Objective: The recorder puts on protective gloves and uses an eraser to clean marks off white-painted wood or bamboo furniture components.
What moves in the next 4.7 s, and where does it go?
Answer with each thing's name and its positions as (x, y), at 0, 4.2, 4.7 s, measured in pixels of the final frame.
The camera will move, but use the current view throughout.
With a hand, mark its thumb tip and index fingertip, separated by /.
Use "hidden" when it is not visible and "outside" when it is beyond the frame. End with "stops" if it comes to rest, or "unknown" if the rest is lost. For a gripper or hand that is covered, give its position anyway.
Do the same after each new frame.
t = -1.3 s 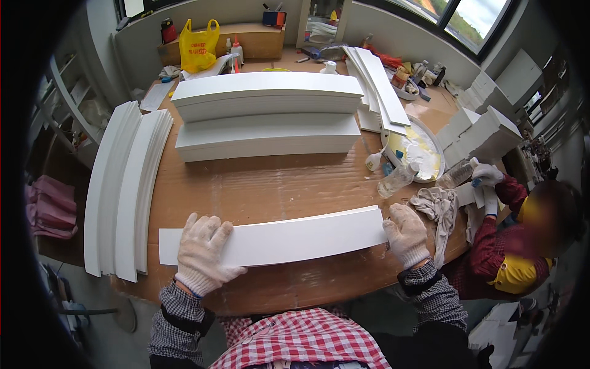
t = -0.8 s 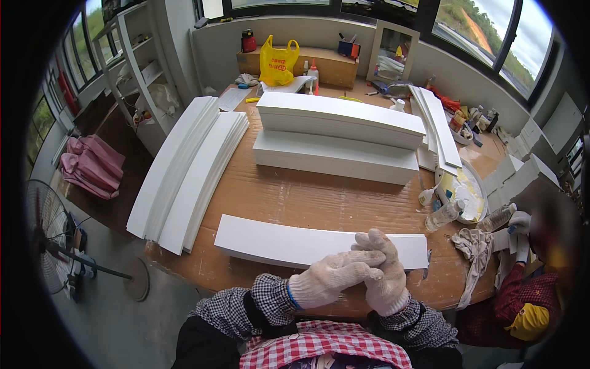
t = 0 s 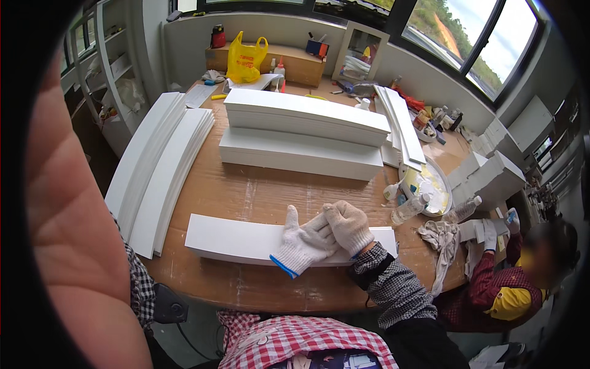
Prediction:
right hand: (327, 207)/(326, 216) (324, 208)/(321, 216) (341, 207)/(329, 215)

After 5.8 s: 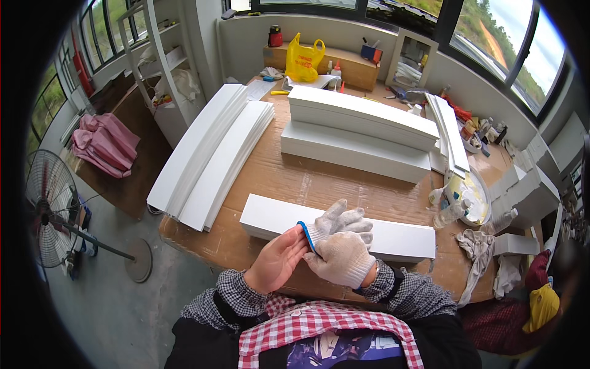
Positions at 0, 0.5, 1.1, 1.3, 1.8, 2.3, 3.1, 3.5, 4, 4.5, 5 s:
white painted board: (318, 217) (318, 217) (318, 217) (318, 217) (318, 217) (318, 217) (364, 234) (362, 232) (360, 229) (356, 227) (354, 226)
small metal knife: (431, 266) (431, 266) (431, 266) (431, 266) (431, 266) (431, 266) (437, 253) (445, 258) (440, 223) (423, 216) (442, 220)
white knit glove with blue cuff: (336, 224) (323, 218) (331, 223) (334, 227) (323, 219) (270, 201) hidden hidden hidden hidden hidden
left hand: (292, 228)/(310, 223) (288, 202)/(340, 204) (336, 201)/(366, 214) (355, 209)/(367, 232) (332, 185)/(358, 208) (296, 185)/(283, 166) (311, 244)/(313, 204) (314, 245)/(315, 206) (321, 247)/(320, 207) stops
right hand: (308, 255)/(322, 255) (304, 266)/(312, 264) (288, 272)/(302, 270) (290, 269)/(304, 270) (284, 280)/(301, 280) (277, 248)/(289, 215) (437, 262)/(443, 266) (447, 264)/(451, 266) (440, 236)/(444, 229) (425, 230)/(426, 220) (444, 228)/(445, 222)

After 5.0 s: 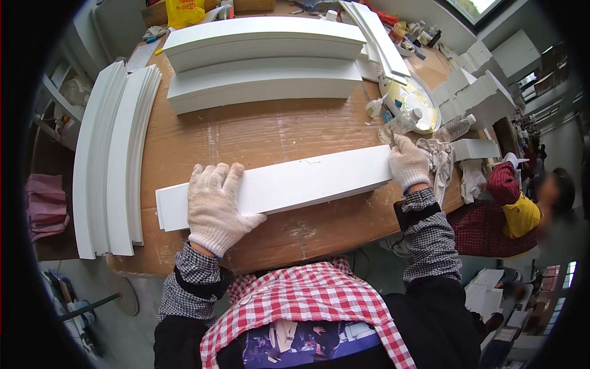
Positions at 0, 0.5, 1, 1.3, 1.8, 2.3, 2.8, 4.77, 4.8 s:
white painted board: (281, 183) (280, 184) (269, 187) (244, 189) (251, 184) (264, 174) (274, 166) (281, 177) (281, 177)
small metal knife: (392, 138) (383, 139) (371, 136) (224, 176) (208, 165) (157, 247) (152, 202) (322, 126) (334, 122)
left hand: (258, 215)/(237, 169) (260, 212)/(239, 168) (201, 223)/(162, 196) (199, 223)/(162, 201) (197, 220)/(168, 200) (159, 210)/(178, 191) (195, 214)/(173, 200) (368, 249)/(347, 242) (361, 251)/(340, 235)
right hand: (396, 145)/(394, 138) (387, 152)/(386, 140) (375, 147)/(374, 137) (246, 177)/(243, 161) (230, 160)/(230, 156) (180, 236)/(173, 228) (179, 209)/(173, 198) (327, 143)/(333, 141) (335, 140)/(341, 138)

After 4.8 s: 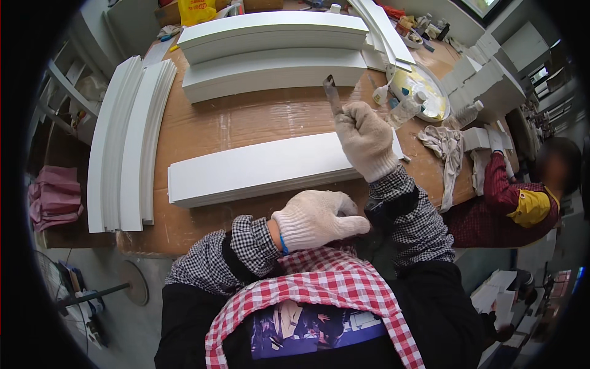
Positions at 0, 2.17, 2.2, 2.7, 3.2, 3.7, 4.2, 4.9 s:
white painted board: (286, 161) (286, 161) (286, 161) (296, 167) (297, 171) (299, 173) (300, 172) (303, 169)
small metal knife: (333, 96) (408, 167) stops
blue eraser: hidden (425, 110) (425, 110) (425, 109) (438, 107) (407, 130) stops
left hand: (364, 228)/(345, 214) (230, 182)/(211, 149) (244, 179)/(225, 145) (265, 176)/(243, 146) (262, 196)/(252, 150) stops
right hand: (339, 118)/(344, 117) (416, 147)/(418, 153) (414, 145)/(417, 153) (421, 111)/(431, 100) (441, 109)/(438, 103) (410, 130)/(407, 119) (406, 130)/(400, 119) (406, 130)/(400, 120)

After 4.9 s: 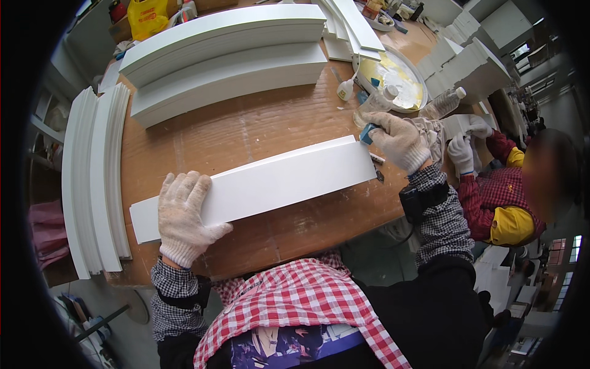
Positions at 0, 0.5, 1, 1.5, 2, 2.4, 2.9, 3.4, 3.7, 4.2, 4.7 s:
white painted board: (263, 186) (245, 189) (223, 192) (232, 193) (237, 178) (234, 199) (225, 195) (214, 198) (224, 197) (255, 189) (261, 188)
blue eraser: (369, 134) (390, 183) (302, 188) (273, 197) (305, 201) (282, 177) (267, 161) (267, 165) (274, 166) (273, 158) (409, 140)
left hand: (223, 224)/(203, 182) (240, 215)/(214, 175) (162, 243)/(131, 232) (220, 219)/(198, 174) (205, 192)/(192, 170) (210, 221)/(198, 200) (201, 215)/(163, 185) (283, 226)/(259, 179) (203, 226)/(160, 196) (247, 214)/(225, 172) (239, 221)/(218, 179)
right hand: (374, 131)/(367, 119) (400, 188)/(395, 163) (318, 185)/(304, 167) (287, 192)/(272, 178) (323, 196)/(306, 175) (308, 172)/(285, 148) (283, 155)/(268, 136) (284, 161)/(268, 142) (287, 162)/(274, 145) (281, 154)/(272, 137) (421, 135)/(410, 128)

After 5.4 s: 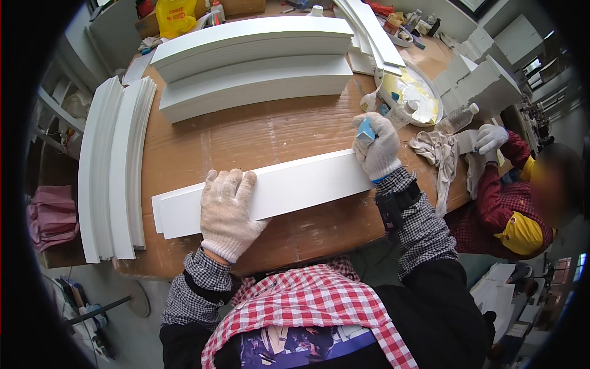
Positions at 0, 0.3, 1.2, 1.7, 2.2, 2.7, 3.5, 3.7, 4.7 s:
white painted board: (284, 189) (284, 189) (261, 188) (118, 155) (116, 169) stops
blue eraser: (366, 132) (349, 136) (409, 184) (411, 186) (412, 185) (414, 185) (390, 173) (272, 221) (160, 239)
left hand: (266, 212)/(249, 175) (267, 210)/(250, 176) (218, 224)/(212, 179) (133, 199)/(106, 185) (162, 185)/(132, 171) (210, 202)/(175, 178) (283, 242)/(270, 203) (250, 237)/(228, 194) (165, 237)/(151, 233)
right hand: (363, 118)/(350, 124) (356, 120)/(340, 125) (419, 179)/(410, 176) (420, 179)/(412, 178) (421, 178)/(414, 175) (422, 176)/(416, 178) (404, 165)/(381, 153) (279, 206)/(252, 192) (231, 176)/(224, 171)

